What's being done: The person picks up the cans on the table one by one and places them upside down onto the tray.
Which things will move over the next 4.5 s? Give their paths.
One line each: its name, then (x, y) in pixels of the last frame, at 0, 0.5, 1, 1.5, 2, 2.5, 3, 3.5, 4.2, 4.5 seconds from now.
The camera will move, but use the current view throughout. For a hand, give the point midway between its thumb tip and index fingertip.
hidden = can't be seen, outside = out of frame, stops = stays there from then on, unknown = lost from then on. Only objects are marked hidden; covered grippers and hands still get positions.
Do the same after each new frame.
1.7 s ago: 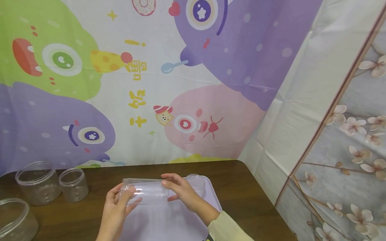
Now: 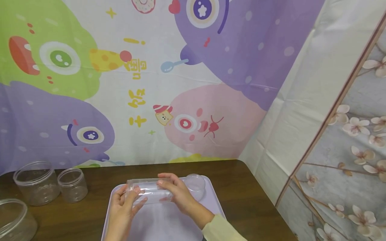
slim clear plastic can: (150, 191) (151, 191) (153, 192) (155, 193) (159, 195) (164, 200) (167, 198) (167, 197) (169, 194) (169, 192)
left hand: (135, 183) (136, 183) (138, 186) (135, 188) (119, 189) (96, 188) (81, 188) (72, 185) stops
right hand: (159, 175) (159, 175) (161, 175) (161, 177) (160, 183) (160, 187) (162, 185) (162, 183) (164, 180) (164, 180)

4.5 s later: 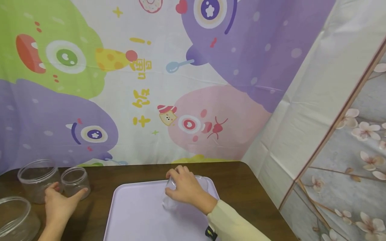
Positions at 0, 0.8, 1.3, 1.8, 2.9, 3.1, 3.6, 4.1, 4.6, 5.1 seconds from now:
left hand: (74, 181) (76, 180) (77, 180) (76, 178) (78, 176) (78, 175) (79, 174) (78, 170) (80, 170) (83, 167)

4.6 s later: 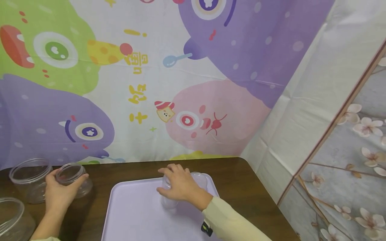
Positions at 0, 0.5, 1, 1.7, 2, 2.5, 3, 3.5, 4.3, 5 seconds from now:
medium clear plastic can: (75, 180) (77, 178) (81, 177) (98, 184) (108, 188) (119, 189) (131, 189) (137, 189) (143, 190) (147, 191)
left hand: (76, 169) (78, 166) (82, 167) (95, 179) (106, 181) (114, 182) (126, 181) (131, 181) (135, 181) (137, 182)
right hand: (158, 176) (163, 171) (170, 168) (179, 164) (178, 166) (177, 169) (175, 171) (169, 172) (163, 173) (159, 173)

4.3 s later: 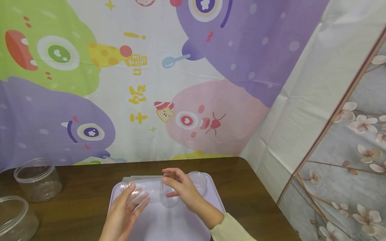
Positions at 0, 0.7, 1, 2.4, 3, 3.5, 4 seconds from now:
left hand: (136, 179) (137, 180) (139, 181) (143, 182) (142, 184) (122, 190) (103, 198)
right hand: (163, 172) (159, 172) (156, 173) (152, 174) stops

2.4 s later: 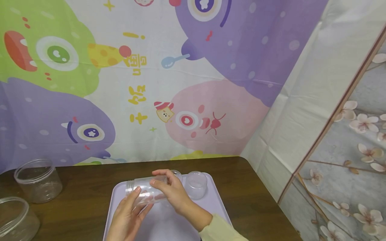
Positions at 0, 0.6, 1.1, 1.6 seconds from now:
left hand: (143, 183) (142, 184) (122, 190) (103, 199)

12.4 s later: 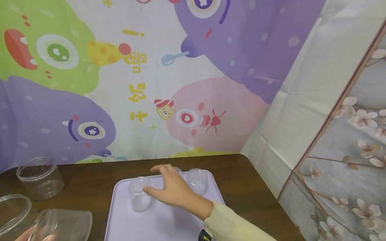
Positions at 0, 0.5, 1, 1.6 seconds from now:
wide clear plastic can: hidden (94, 220) (112, 213) (134, 205)
right hand: (148, 176) (156, 179) (162, 182) (164, 181)

